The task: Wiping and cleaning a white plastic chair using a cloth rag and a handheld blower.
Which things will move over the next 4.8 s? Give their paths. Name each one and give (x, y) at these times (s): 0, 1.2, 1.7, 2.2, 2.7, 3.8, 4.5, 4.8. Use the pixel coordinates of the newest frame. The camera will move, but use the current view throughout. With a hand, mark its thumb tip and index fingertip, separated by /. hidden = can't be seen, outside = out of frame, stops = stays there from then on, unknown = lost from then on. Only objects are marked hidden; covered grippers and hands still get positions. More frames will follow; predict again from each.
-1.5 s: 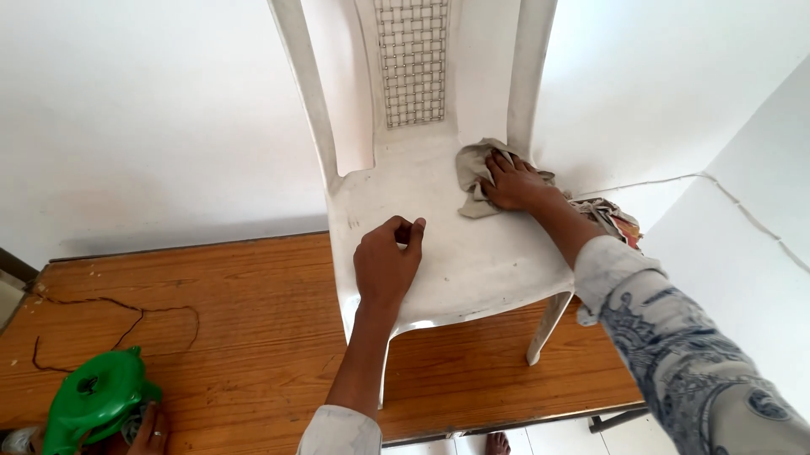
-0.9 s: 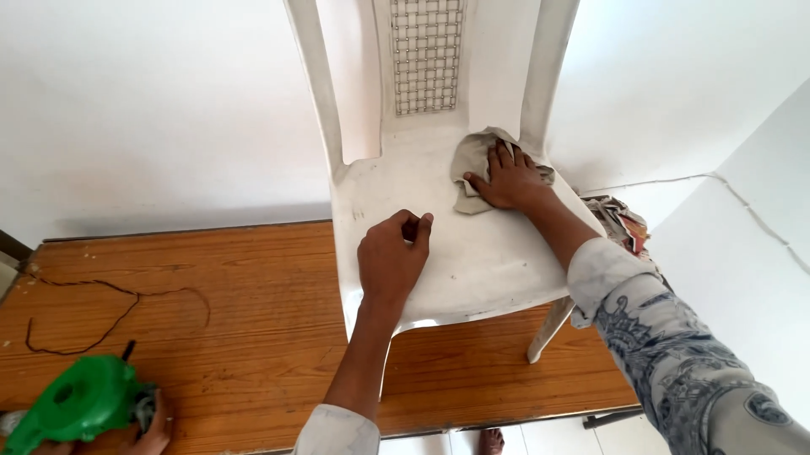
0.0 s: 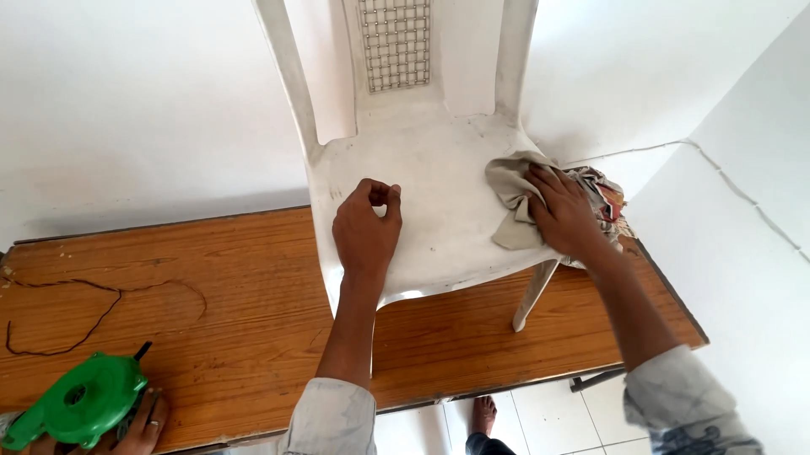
beige cloth rag: (525, 196) (545, 288) (566, 209) (582, 231) (562, 211) (514, 205) (534, 194) (501, 211)
right hand: (533, 197)/(528, 173) (541, 287)/(543, 275) (565, 244)/(566, 226) (575, 225)/(561, 231) (564, 234)/(552, 230) (517, 221)/(510, 204) (528, 211)/(519, 197) (488, 232)/(475, 213)

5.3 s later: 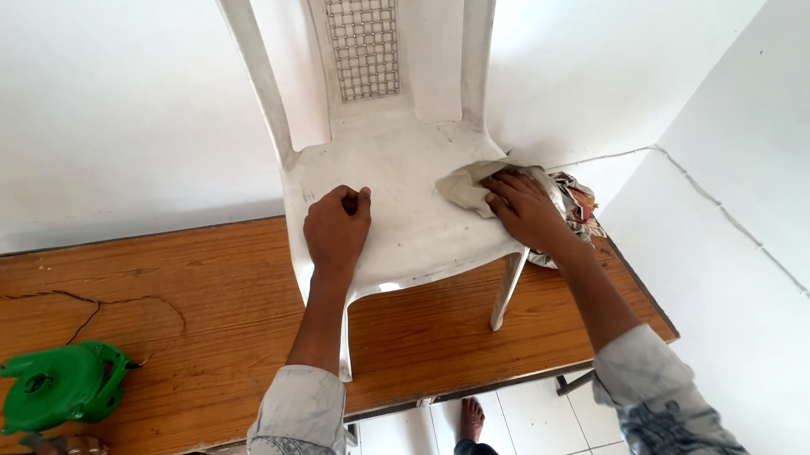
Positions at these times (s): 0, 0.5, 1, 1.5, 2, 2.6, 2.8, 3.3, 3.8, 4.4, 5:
beige cloth rag: (494, 187) (478, 198) (449, 223) (462, 156) (448, 132) (442, 154) (442, 193) (497, 180) (458, 241) (445, 245) (429, 252)
left hand: (366, 191)/(359, 209) (368, 191)/(362, 208) (370, 199)/(361, 208) (375, 211)/(368, 211) (389, 217)/(372, 214) (378, 212)/(372, 217) (377, 210)/(371, 211) (374, 211)/(362, 201) stops
right hand: (487, 202)/(481, 184) (471, 215)/(461, 197) (434, 250)/(418, 242) (461, 172)/(457, 148) (437, 144)/(440, 123) (424, 174)/(421, 155) (419, 217)/(407, 195) (496, 195)/(487, 175) (444, 271)/(432, 238) (426, 278)/(410, 240) (396, 289)/(382, 256)

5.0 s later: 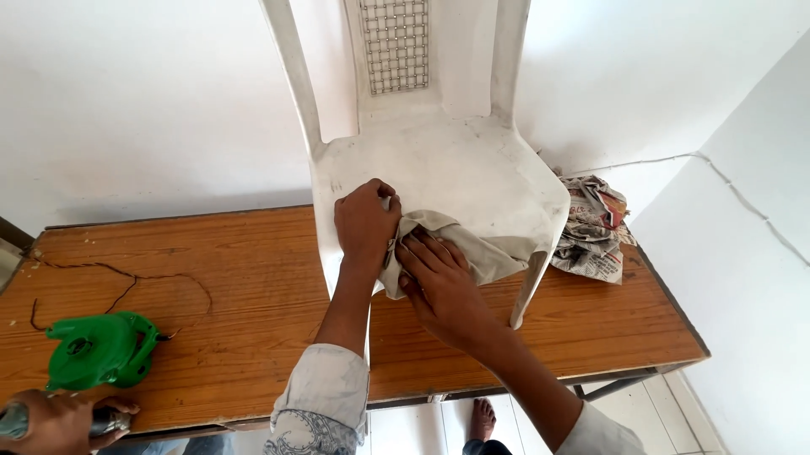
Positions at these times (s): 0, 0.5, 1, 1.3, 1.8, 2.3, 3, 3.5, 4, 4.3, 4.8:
beige cloth rag: (449, 248) (500, 208) (515, 201) (454, 244) (462, 239) (473, 232) (488, 216) (453, 244) (453, 240) (460, 233) (493, 201)
right hand: (414, 282)/(402, 248) (475, 225)/(474, 201) (497, 209)/(501, 191) (422, 280)/(419, 242) (431, 265)/(425, 232) (452, 256)/(447, 223) (467, 228)/(465, 213) (434, 283)/(428, 242) (428, 268)/(422, 235) (422, 243)/(423, 225) (476, 213)/(472, 195)

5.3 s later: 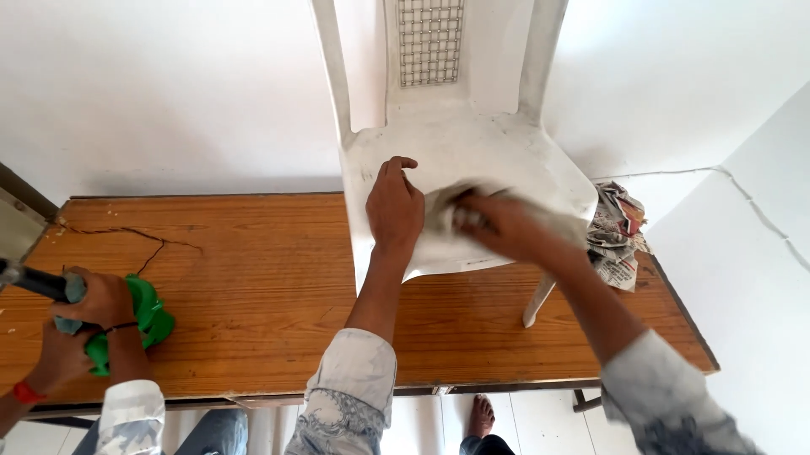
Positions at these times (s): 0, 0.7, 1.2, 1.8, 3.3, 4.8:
beige cloth rag: (500, 217) (483, 222) (386, 178) (367, 157) (382, 180) (416, 203)
left hand: (401, 180)/(410, 166) (492, 206)/(455, 166) (380, 179)/(373, 140) (378, 168)/(368, 147) (401, 194)/(398, 180) (428, 212)/(426, 194)
right hand: (460, 231)/(454, 209) (549, 174)/(564, 156) stops

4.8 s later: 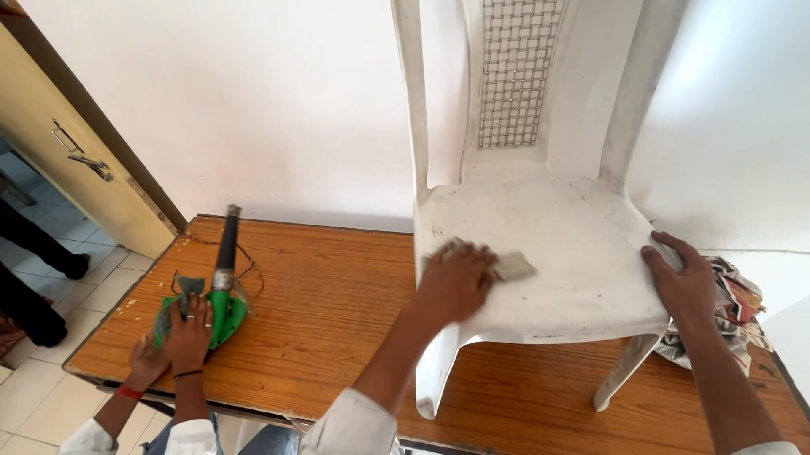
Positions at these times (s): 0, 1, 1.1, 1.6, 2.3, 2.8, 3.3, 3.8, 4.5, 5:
beige cloth rag: (481, 263) (456, 231) (447, 212) (515, 215) (617, 251) (596, 191) (517, 189) (473, 188) (467, 280) (595, 313)
left hand: (492, 275)/(493, 255) (473, 241)/(466, 220) (460, 224)/(455, 203) (526, 226)/(520, 204) (649, 281)/(639, 242) (624, 204)/(600, 174) (527, 199)/(517, 173) (484, 197)/(464, 178) (461, 288)/(456, 255) (589, 324)/(596, 293)
right hand: (645, 250)/(654, 233) (644, 252)/(653, 237) (643, 254)/(652, 238) (644, 254)/(653, 239) (673, 264)/(667, 247) (676, 263)/(663, 246) (681, 263)/(670, 247) (672, 256)/(664, 243) (667, 255)/(660, 271) (667, 258)/(661, 280)

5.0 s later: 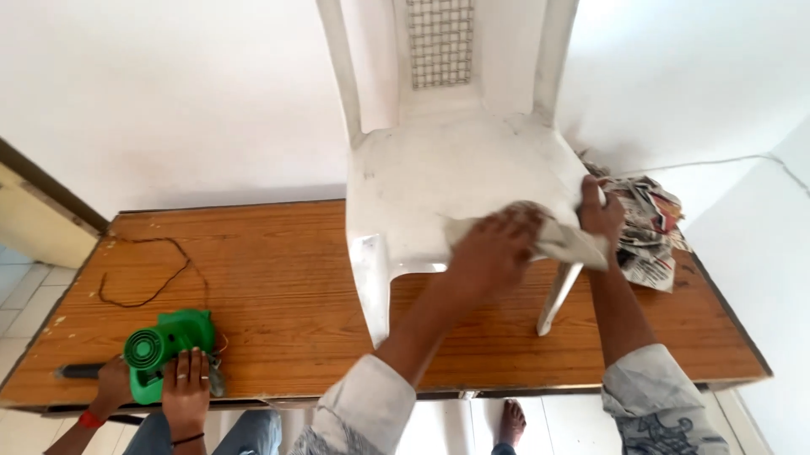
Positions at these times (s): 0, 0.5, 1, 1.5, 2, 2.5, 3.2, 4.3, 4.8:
beige cloth rag: (529, 236) (417, 180) (550, 223) (465, 244) (528, 237) (575, 243) (431, 252) (414, 234) (510, 238)
left hand: (524, 248)/(529, 218) (424, 189)/(413, 171) (555, 229)/(555, 198) (479, 252)/(472, 222) (535, 243)/(527, 212) (579, 258)/(589, 218) (441, 253)/(449, 225) (438, 221)/(426, 199) (551, 248)/(555, 212)
right hand: (590, 178)/(588, 200) (593, 174)/(590, 196) (594, 179)/(591, 207) (599, 185)/(596, 202) (601, 185)/(602, 207) (591, 195)/(602, 203) (600, 188)/(597, 205) (601, 185)/(601, 202) (594, 186)/(595, 201)

